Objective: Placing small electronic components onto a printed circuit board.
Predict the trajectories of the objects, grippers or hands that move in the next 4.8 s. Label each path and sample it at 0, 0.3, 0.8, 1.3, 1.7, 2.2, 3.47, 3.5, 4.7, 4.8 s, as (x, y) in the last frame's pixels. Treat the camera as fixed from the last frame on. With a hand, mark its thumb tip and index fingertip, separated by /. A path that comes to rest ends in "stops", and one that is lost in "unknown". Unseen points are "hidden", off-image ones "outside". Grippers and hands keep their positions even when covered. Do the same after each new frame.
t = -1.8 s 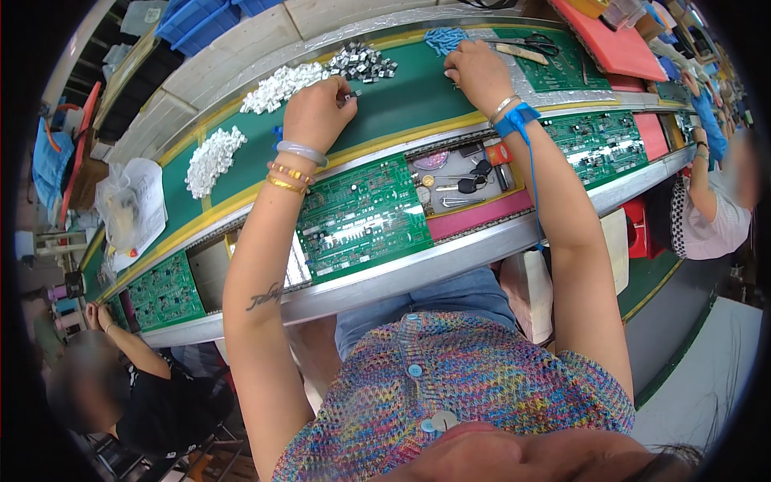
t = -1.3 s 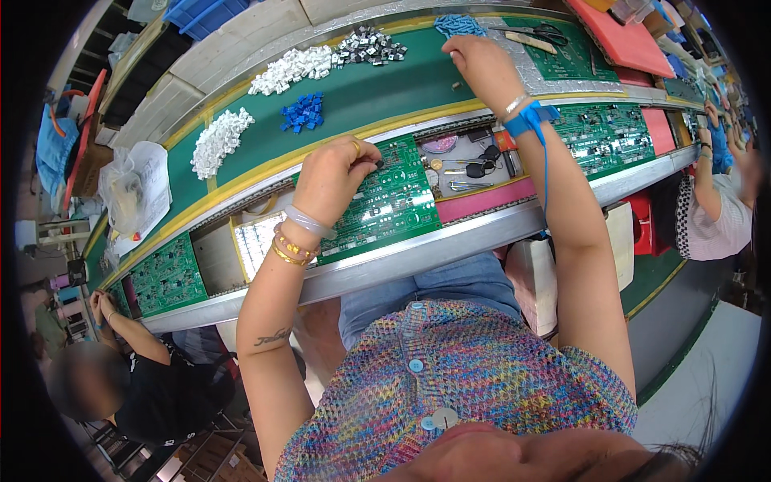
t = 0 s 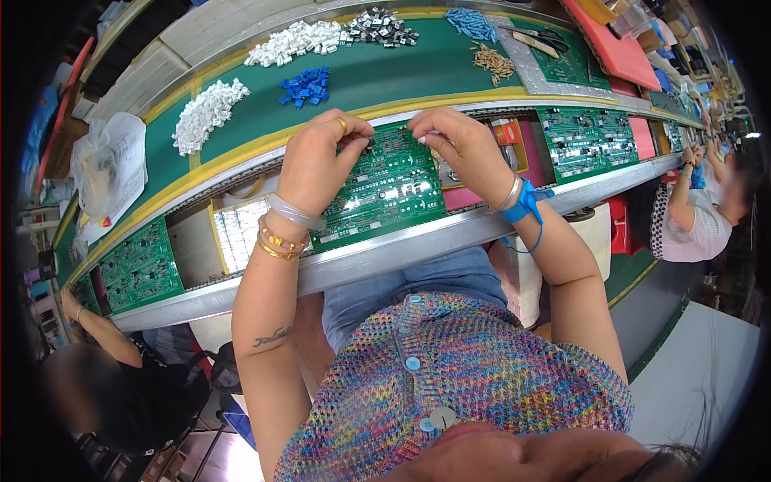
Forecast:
left hand: (363, 143)/(366, 135) (366, 145)/(370, 136) (369, 145)/(373, 136) (372, 146)/(374, 137) (373, 151)/(376, 144) (379, 152)/(382, 144) (385, 50)/(381, 46) (385, 48)/(382, 43) (354, 146)/(356, 132) (356, 148)/(358, 132)
right hand: (423, 141)/(420, 133) (416, 150)/(416, 141) (413, 156)/(406, 149) (415, 157)/(407, 149) (502, 81)/(505, 77) (492, 76)/(487, 68) (474, 107)/(474, 98) (473, 118)/(472, 109) (425, 201)/(419, 195) (426, 202)/(416, 196)

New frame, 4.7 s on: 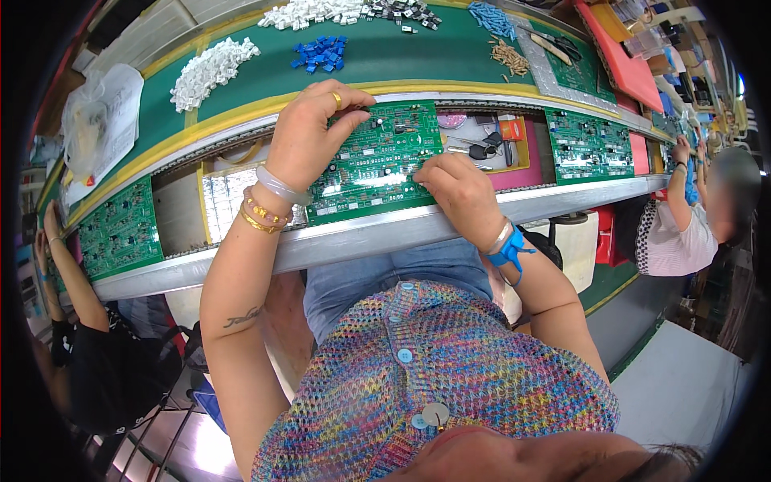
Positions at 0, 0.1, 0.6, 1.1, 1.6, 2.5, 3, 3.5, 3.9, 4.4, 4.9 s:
green circuit board: (373, 163) (373, 163) (373, 163) (373, 163) (373, 163) (412, 154) (427, 153) stops
left hand: (365, 118)/(368, 104) (366, 120)/(370, 105) (386, 159)/(383, 147) (398, 176)/(395, 171) (296, 118)/(273, 133) (345, 142)/(315, 164) (352, 142)/(326, 159) unknown
right hand: (428, 185)/(424, 177) (428, 185)/(420, 178) (451, 190)/(454, 182) (443, 206)/(444, 199) (495, 143)/(499, 131) (504, 39)/(503, 28) (476, 127)/(481, 117) (472, 126)/(476, 119) (475, 127)/(477, 121) (499, 68)/(506, 62) (476, 23)/(480, 22)

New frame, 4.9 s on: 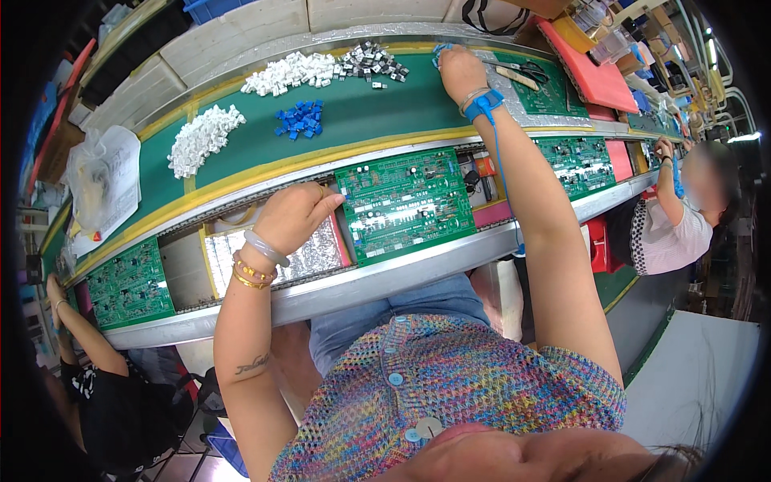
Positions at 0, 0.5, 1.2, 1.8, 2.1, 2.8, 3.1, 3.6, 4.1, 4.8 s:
green circuit board: (405, 204) (405, 204) (405, 204) (405, 204) (405, 204) (488, 182) (520, 173) (579, 162) (603, 157) (615, 157)
green circuit board: (576, 165) (576, 165) (576, 165) (576, 165) (576, 165) (585, 175) (599, 171) (627, 161) (640, 159) hidden
right hand: (443, 63)/(446, 61) (472, 193)/(471, 183) (465, 205)/(467, 196) (387, 301)/(380, 278) (353, 308)/(351, 267) (432, 257)/(437, 236) (475, 232)/(478, 223) (550, 192)/(552, 192) (581, 181)/(585, 182) (370, 198)/(355, 155)

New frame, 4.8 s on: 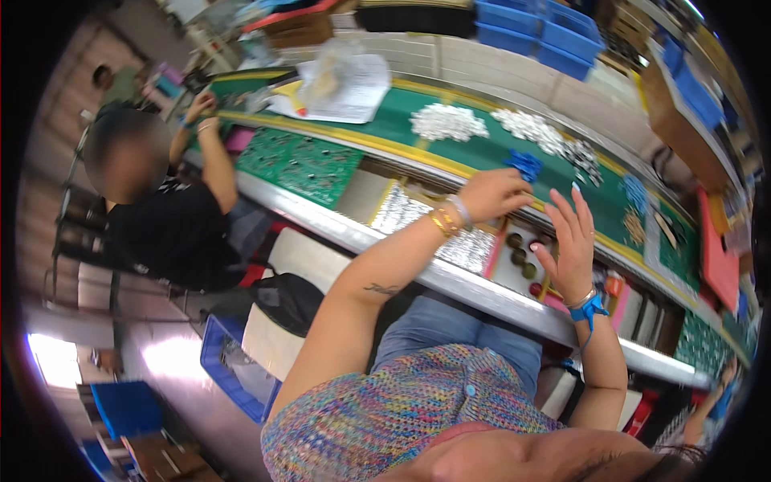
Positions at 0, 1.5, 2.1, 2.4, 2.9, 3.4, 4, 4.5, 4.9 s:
green circuit board: (316, 169) (493, 236) (549, 259) stops
green circuit board: (265, 154) (398, 200) (461, 226) stops
small white connector: hidden hidden (483, 156) (516, 219) (527, 230) (522, 227) stops
small white connector: hidden hidden (408, 131) (383, 184) (410, 204) (400, 192) (402, 192) (406, 195) (416, 188)
left hand: (528, 203)/(528, 194) (423, 258)/(416, 220) (408, 136)/(400, 130) (381, 185)/(384, 179) (404, 208)/(411, 200) (394, 197)/(401, 187) (397, 197)/(403, 188) (398, 203)/(404, 190) (409, 194)/(415, 183)
right hand: (537, 244)/(550, 207) (493, 147)/(494, 134) (487, 159)/(484, 152) (518, 226)/(516, 217) (531, 240)/(532, 229) (529, 235)/(527, 226) (531, 231)/(528, 220) (476, 132)/(481, 127) (484, 159)/(489, 155)

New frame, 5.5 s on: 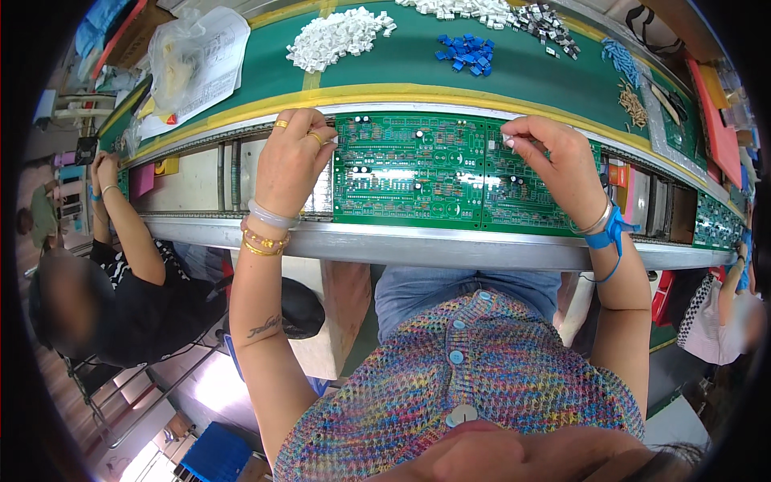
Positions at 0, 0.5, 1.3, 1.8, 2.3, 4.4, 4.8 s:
small white connector: (507, 139) (505, 131) (509, 168) (508, 169) hidden hidden hidden
small white connector: hidden hidden hidden (310, 72) (347, 139) hidden hidden
small white connector: hidden hidden hidden hidden hidden (546, 167) (526, 171)
left hand: (331, 148)/(333, 135) (333, 147)/(335, 133) (299, 77)/(296, 69) (304, 80)/(303, 70) (338, 147)/(338, 135) (318, 79)/(311, 75) (310, 85)/(316, 74)
right hand: (515, 143)/(510, 129) (514, 137)/(512, 125) (519, 173)/(522, 168) (519, 171)/(521, 167) (397, 37)/(398, 29) (554, 174)/(556, 164) (533, 179)/(537, 175)

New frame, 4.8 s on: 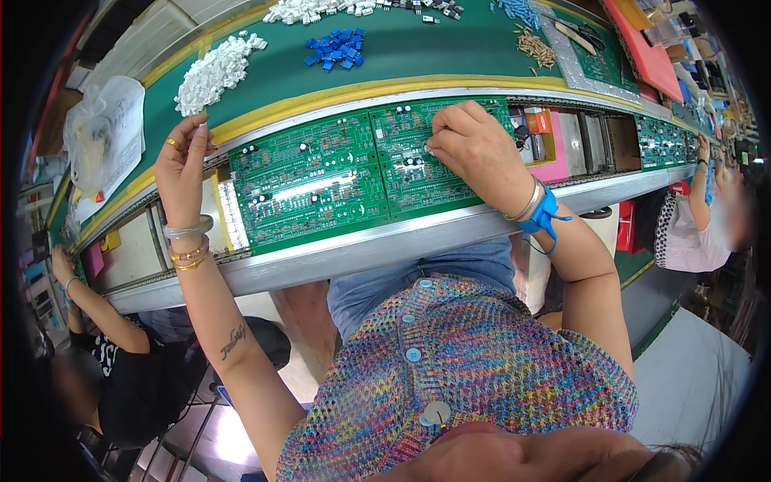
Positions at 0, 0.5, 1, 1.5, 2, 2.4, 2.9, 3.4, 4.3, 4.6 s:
small white connector: (205, 122) (228, 128) (259, 181) (277, 181) (277, 182) (279, 182) (281, 182) hidden hidden hidden
small white connector: hidden hidden hidden (378, 126) (382, 124) (379, 124) (377, 125) (412, 176) (396, 185) hidden
left hand: (202, 130)/(207, 117) (226, 135)/(227, 119) (254, 191)/(253, 181) (272, 186)/(272, 177) (274, 187)/(272, 181) (274, 189)/(273, 180) (269, 184)/(268, 178) (200, 111)/(193, 109) (205, 118)/(203, 107) (232, 191)/(228, 172)
right hand: (439, 154)/(442, 149) (378, 108)/(371, 95) (250, 78)/(259, 66) (377, 140)/(379, 123) (380, 137)/(382, 121) (382, 135)/(379, 119) (385, 130)/(375, 116) (424, 179)/(417, 168) (406, 178)/(396, 172) (285, 70)/(285, 59)

